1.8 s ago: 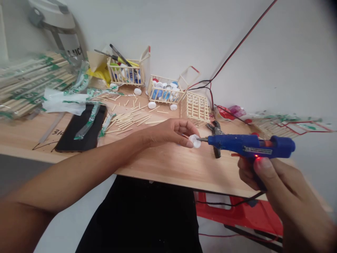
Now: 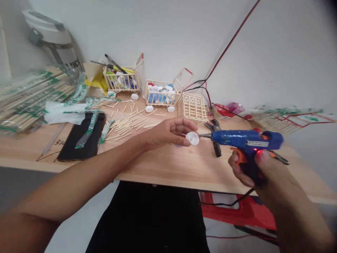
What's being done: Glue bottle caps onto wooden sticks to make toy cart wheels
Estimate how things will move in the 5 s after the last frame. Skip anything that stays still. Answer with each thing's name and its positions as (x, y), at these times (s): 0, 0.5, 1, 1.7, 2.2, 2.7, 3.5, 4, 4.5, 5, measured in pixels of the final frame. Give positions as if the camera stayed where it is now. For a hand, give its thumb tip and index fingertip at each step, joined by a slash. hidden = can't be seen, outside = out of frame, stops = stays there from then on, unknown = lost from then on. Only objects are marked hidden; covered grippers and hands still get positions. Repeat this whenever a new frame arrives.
blue hot glue gun: hidden (255, 142) (302, 149) (263, 168) hidden hidden (263, 152) stops
white bottle cap: (192, 138) (192, 133) (187, 125) (186, 121) (178, 105) (159, 84) (151, 81) (152, 83) (171, 103) (180, 116)
long wooden stick: hidden hidden hidden hidden (161, 123) (161, 123) (161, 123) (149, 127) (245, 95) (223, 105)
left hand: (192, 146)/(196, 131) (191, 141)/(194, 129) (185, 133)/(188, 120) (185, 126)/(185, 116) (179, 112)/(177, 101) (161, 89)/(157, 80) (152, 86)/(150, 77) (154, 86)/(152, 79) (171, 109)/(171, 99) (180, 124)/(182, 112)

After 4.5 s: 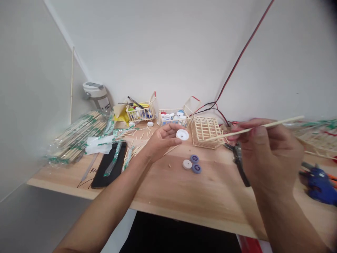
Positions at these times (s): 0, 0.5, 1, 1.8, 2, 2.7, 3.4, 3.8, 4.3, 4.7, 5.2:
white bottle cap: (182, 135) (193, 145) (195, 148) (196, 149) (196, 149) (196, 150) (198, 151) (194, 149) (186, 146) (183, 151) (181, 151)
long wooden stick: (254, 129) (233, 136) (230, 138) (228, 139) (228, 138) (227, 138) (224, 137) (216, 137) (199, 131) (193, 132) (193, 135)
left hand: (183, 141)/(182, 130) (193, 153)/(194, 140) (195, 157)/(197, 144) (197, 156)/(199, 145) (197, 157)/(198, 145) (197, 157)/(198, 145) (198, 157)/(200, 146) (195, 156)/(196, 143) (186, 152)/(189, 142) (181, 154)/(188, 146) (179, 153)/(185, 147)
right hand: (254, 130)/(242, 127) (227, 134)/(217, 136) (222, 136)/(212, 139) (219, 138)/(210, 139) (219, 138)/(211, 140) (218, 138)/(212, 139) (215, 140)/(210, 141) (210, 138)/(208, 144) (194, 136)/(194, 140) (187, 143)/(188, 147) (186, 145)/(187, 148)

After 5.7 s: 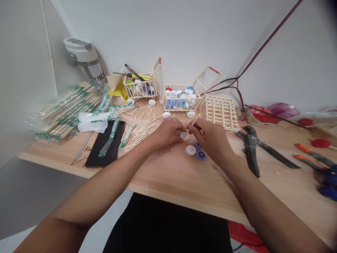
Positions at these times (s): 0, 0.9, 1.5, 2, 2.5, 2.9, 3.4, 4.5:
left hand: (181, 137)/(186, 134) (182, 131)/(187, 131) (187, 123)/(191, 119) (191, 124)/(193, 121) (195, 121)/(194, 124) stops

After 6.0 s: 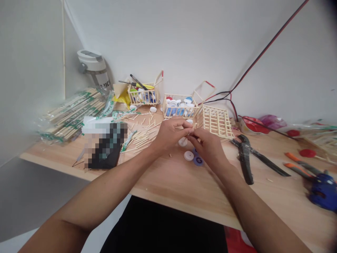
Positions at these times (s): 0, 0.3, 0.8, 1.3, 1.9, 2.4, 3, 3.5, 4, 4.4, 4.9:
white bottle cap: (189, 155) (189, 155) (189, 156) (208, 120) (196, 124) (196, 125) (213, 120) (186, 160) (181, 164) stops
left hand: (193, 130)/(193, 132) (195, 130)/(193, 132) (193, 129)/(193, 131) (193, 129)/(193, 131) (194, 129)/(194, 131) (195, 129)/(195, 131) (194, 130)/(194, 131) (195, 129)/(193, 131) (194, 130)/(194, 131) (194, 130)/(194, 132) (186, 126)/(190, 128)
right hand: (188, 136)/(190, 141) (190, 137)/(189, 138) (190, 159)/(187, 156) (211, 123)/(204, 117) (198, 128)/(191, 119) (198, 129)/(192, 121) (218, 114)/(205, 116) (188, 161)/(185, 158) (193, 145)/(190, 148) (190, 137)/(188, 138) (189, 136)/(187, 140)

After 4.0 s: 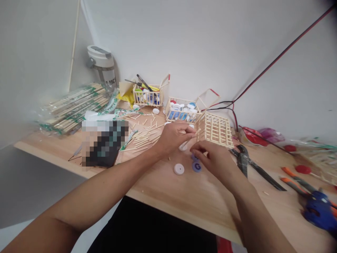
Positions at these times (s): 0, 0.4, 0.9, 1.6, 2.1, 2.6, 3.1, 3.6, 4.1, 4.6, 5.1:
left hand: (197, 135)/(196, 136) (196, 135)/(196, 137) (189, 131)/(193, 133) (182, 148)/(180, 148) (181, 147)/(180, 148) (181, 146)/(181, 147) (180, 146)/(185, 147) (181, 147)/(183, 147) (180, 147)/(183, 147) (181, 147)/(183, 148) (183, 147)/(185, 148)
right hand: (194, 150)/(191, 154) (191, 142)/(189, 143) (191, 141)/(188, 144) (190, 141)/(188, 145) (190, 142)/(189, 146) (190, 141)/(188, 145) (189, 142)/(188, 146) stops

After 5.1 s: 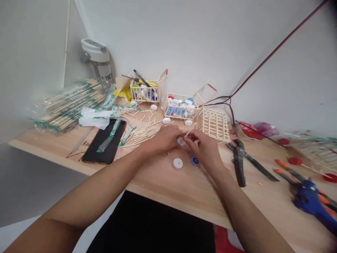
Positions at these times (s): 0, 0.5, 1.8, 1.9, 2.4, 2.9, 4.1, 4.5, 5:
long wooden stick: (193, 126) (193, 126) (199, 130) stops
white bottle cap: (177, 163) (177, 163) (177, 163) (177, 163) (177, 163) (186, 146) (172, 161) stops
left hand: (181, 142)/(183, 142) (177, 140)/(180, 143) (166, 113)/(161, 118) (166, 110)/(160, 118) (163, 109)/(155, 117) (168, 103)/(162, 117) (132, 81)/(132, 72) (105, 110)/(100, 110) (93, 67)/(91, 74)
right hand: (186, 139)/(186, 140) (187, 139)/(185, 136) (219, 127)/(210, 139) (221, 127)/(211, 140) (178, 172)/(178, 159) (191, 151)/(183, 139) (175, 157)/(175, 161) stops

